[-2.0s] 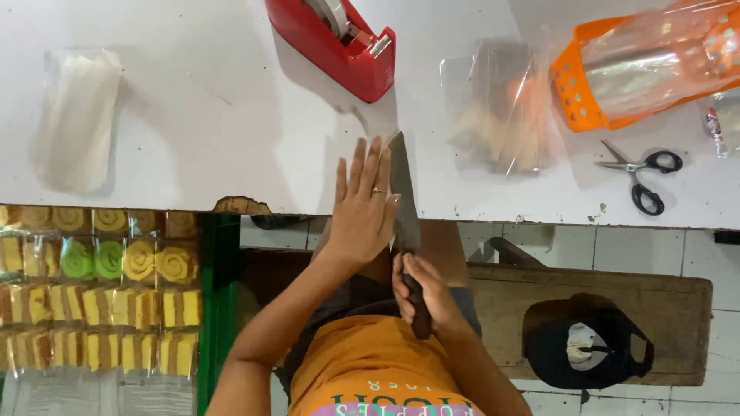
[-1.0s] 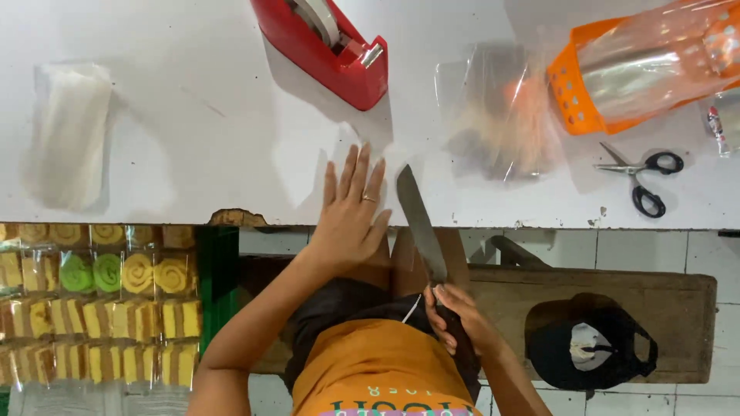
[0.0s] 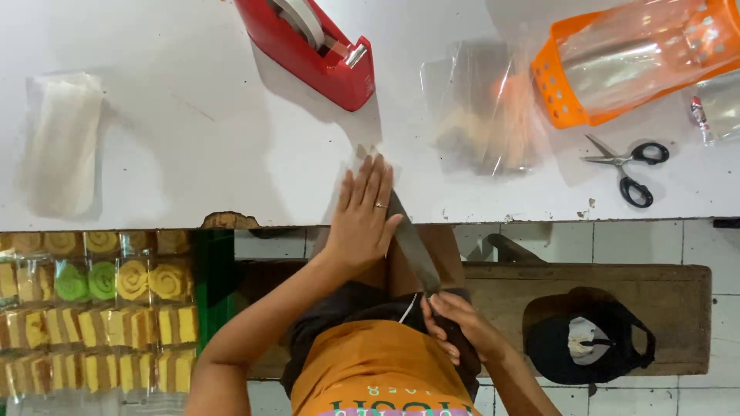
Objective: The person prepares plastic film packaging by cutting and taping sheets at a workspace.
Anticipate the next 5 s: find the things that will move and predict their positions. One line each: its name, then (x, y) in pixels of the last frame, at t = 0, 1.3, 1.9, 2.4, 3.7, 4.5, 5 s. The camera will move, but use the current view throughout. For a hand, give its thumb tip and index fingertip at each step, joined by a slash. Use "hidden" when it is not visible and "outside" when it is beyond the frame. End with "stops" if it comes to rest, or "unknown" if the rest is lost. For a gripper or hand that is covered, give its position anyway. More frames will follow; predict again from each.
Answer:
large knife with dark handle: (429, 281) (430, 261) (424, 253) (459, 291) (509, 255) (465, 244) (454, 245)
clear plastic film sleeve: (372, 194) (363, 206) (368, 213) (348, 246) hidden hidden hidden
clear plastic film sleeve: hidden hidden hidden hidden hidden (59, 142) (241, 212)
left hand: (400, 215)/(389, 170) (360, 225)/(374, 208) (348, 232)/(354, 227) (297, 249)/(318, 231) (260, 132)/(245, 100) (70, 146)/(70, 158) (242, 199)/(211, 182)
right hand: (431, 296)/(428, 315) (431, 279)/(430, 298) (428, 269)/(417, 288) (471, 318)/(467, 332) (502, 285)/(482, 298) (459, 272)/(443, 286) (448, 279)/(433, 288)

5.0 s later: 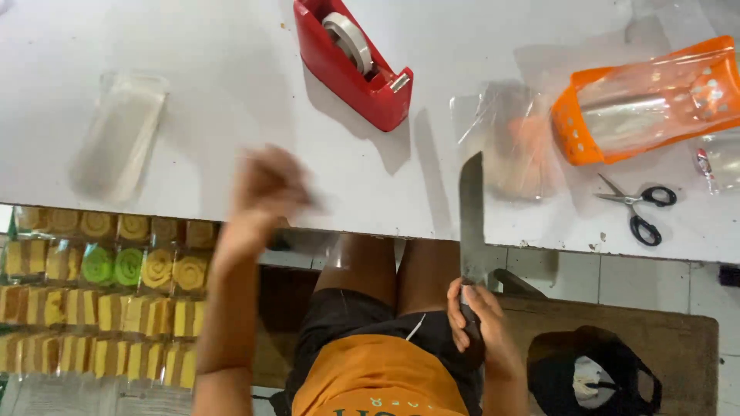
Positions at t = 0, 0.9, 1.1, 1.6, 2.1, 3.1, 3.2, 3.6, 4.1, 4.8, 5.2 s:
large knife with dark handle: (474, 259) (450, 312) (445, 304) (429, 272) (422, 259) (413, 257) (413, 259) (443, 288) (451, 284) (474, 308) (441, 322)
clear plastic film sleeve: (289, 202) (378, 186) (393, 199) (392, 231) (403, 227) (396, 203) (394, 204) (394, 207) (399, 205) (407, 213) (376, 166)
left hand: (291, 190)/(268, 171) (398, 181)/(397, 159) (410, 205)/(415, 179) (398, 230)/(404, 223) (391, 232)/(384, 201) (423, 218)/(410, 171) (420, 213)/(408, 168) (416, 216)/(413, 175) (409, 227)/(425, 187) (364, 240)/(402, 217) (389, 176)/(384, 183)
right hand: (466, 290)/(451, 298) (451, 347)/(442, 353) (445, 336)/(437, 344) (425, 302)/(417, 316) (420, 288)/(412, 303) (399, 276)/(407, 295) (408, 273)/(412, 295) (434, 316)/(449, 330) (444, 306)/(458, 322) (463, 333)/(478, 351) (434, 353)/(446, 360)

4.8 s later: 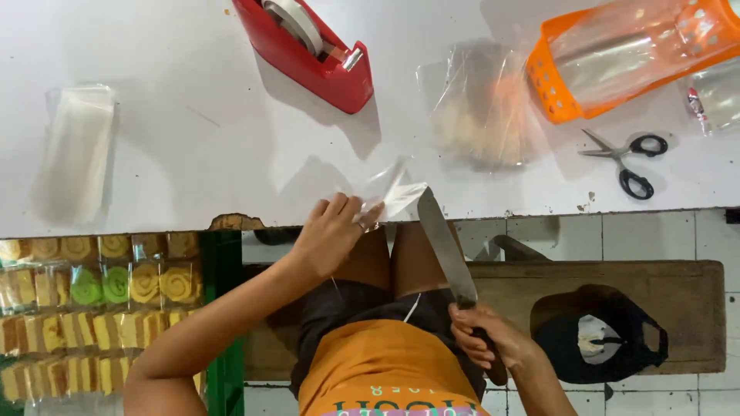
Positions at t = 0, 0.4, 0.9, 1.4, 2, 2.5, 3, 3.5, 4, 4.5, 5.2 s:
large knife with dark handle: (460, 285) (427, 304) (414, 290) (416, 289) (419, 252) (420, 255) (490, 262) (437, 298) (440, 278) (431, 261) (443, 269)
clear plastic film sleeve: (382, 196) (334, 154) (353, 177) (359, 186) (388, 240) (393, 217) (316, 221) (340, 214) (384, 260) (385, 270) (375, 268)
left hand: (342, 229)/(377, 202) (348, 163)/(345, 171) (358, 171)/(352, 181) (362, 177)/(359, 186) (377, 216)/(391, 219) (384, 219)/(388, 232) (283, 214)/(304, 215) (341, 179)/(344, 189) (388, 242)/(384, 245) (391, 248)/(394, 243) (377, 244)/(379, 243)
right hand: (451, 312)/(468, 328) (422, 336)/(435, 341) (407, 319)/(428, 331) (410, 317)/(425, 327) (414, 282)/(425, 299) (408, 294)/(425, 311) (473, 301)/(487, 318) (428, 330)/(442, 339) (436, 314)/(443, 324) (442, 286)/(430, 303) (453, 290)/(446, 312)

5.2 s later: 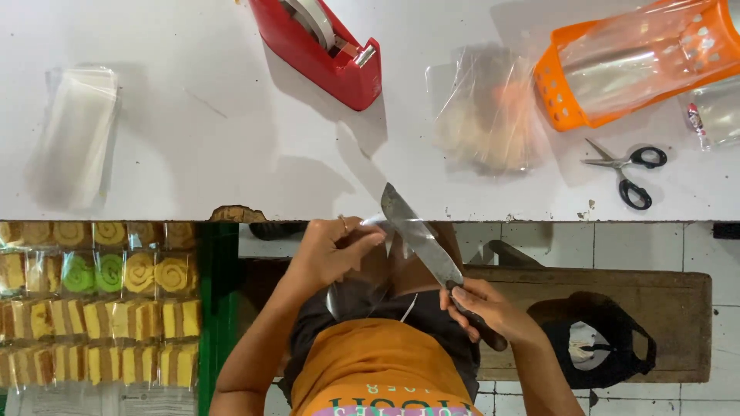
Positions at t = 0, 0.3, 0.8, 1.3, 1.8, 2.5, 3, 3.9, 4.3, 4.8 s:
large knife with dark handle: (443, 267) (446, 276) (503, 249) (489, 259) (445, 243) (439, 241) (435, 243) (434, 283) (435, 277) (411, 255)
clear plastic film sleeve: (376, 263) (368, 278) (417, 186) (485, 107) hidden hidden hidden hidden hidden hidden
clear plastic film sleeve: hidden hidden hidden hidden (80, 130) (76, 129) outside (324, 155) (339, 170) (385, 220)
left hand: (380, 239)/(381, 238) (375, 254)/(372, 257) (424, 164)/(414, 186) (479, 86)/(447, 40) (147, 143)/(129, 136) (64, 136)/(74, 148) outside (338, 156)/(327, 139) (339, 164)/(330, 149) (390, 238)/(389, 232)
right hand: (452, 288)/(444, 310) (460, 295)/(455, 315) (505, 281)/(491, 302) (486, 282)/(469, 299) (445, 268)/(432, 287) (435, 271)/(425, 281) (429, 274)/(420, 284) (433, 309)/(430, 322) (432, 304)/(427, 315) (407, 287)/(404, 301)

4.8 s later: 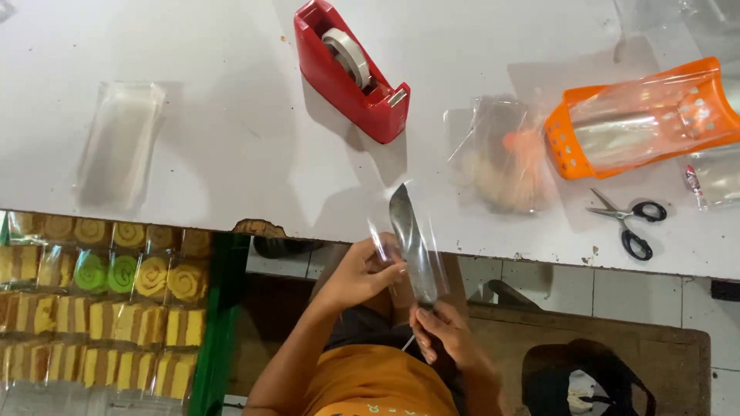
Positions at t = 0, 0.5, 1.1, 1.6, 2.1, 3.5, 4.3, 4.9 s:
large knife with dark handle: (422, 281) (423, 279) (410, 283) (459, 289) (433, 305) (469, 318) (448, 297) (431, 297)
clear plastic film sleeve: (402, 245) (400, 259) (389, 246) (364, 245) (334, 244) (365, 206) (413, 270) (404, 262)
left hand: (406, 262)/(405, 256) (382, 223)/(393, 240) (378, 226)/(381, 242) (270, 214)/(281, 216) (302, 187)/(316, 210) (380, 213)/(370, 227) (417, 269)/(419, 272) (383, 239)/(391, 245)
right hand: (417, 312)/(412, 326) (424, 315)/(417, 330) (404, 308)/(402, 328) (446, 330)/(449, 346) (433, 325)/(430, 351) (464, 341)/(449, 351) (445, 319)/(430, 335) (435, 319)/(431, 345)

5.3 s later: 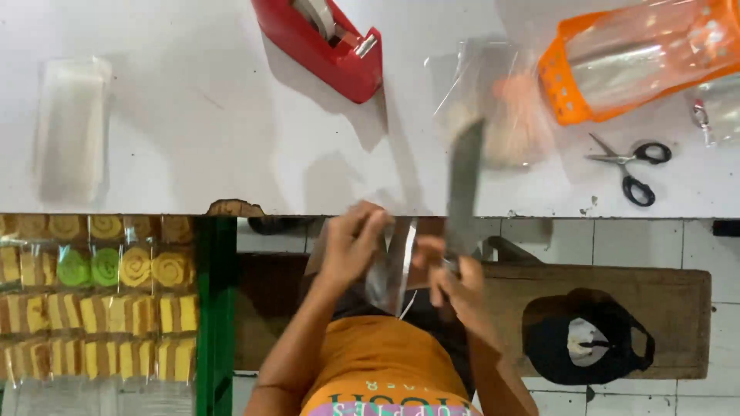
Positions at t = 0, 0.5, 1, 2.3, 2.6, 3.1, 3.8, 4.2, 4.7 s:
large knife with dark handle: (458, 231) (442, 202) (455, 255) (422, 275) (436, 256) (412, 282) (424, 252) stops
clear plastic film sleeve: (391, 260) (406, 237) (356, 166) (359, 161) (381, 201) (346, 160) (398, 229) (395, 218) (393, 216)
left hand: (379, 207)/(385, 216) (421, 274)/(410, 270) (375, 181)/(371, 149) (376, 185)/(362, 147) (386, 206)/(383, 175) (355, 175)/(351, 146) (384, 202)/(398, 198) (381, 199)/(391, 212) (379, 204)/(388, 217)
right hand: (436, 262)/(422, 253) (409, 230)/(408, 259) (432, 279)/(421, 284) (415, 299)/(407, 314) (427, 282)/(417, 291) (410, 308)/(413, 328) (415, 270)/(425, 304) (406, 273)/(423, 310) (408, 278)/(425, 314)

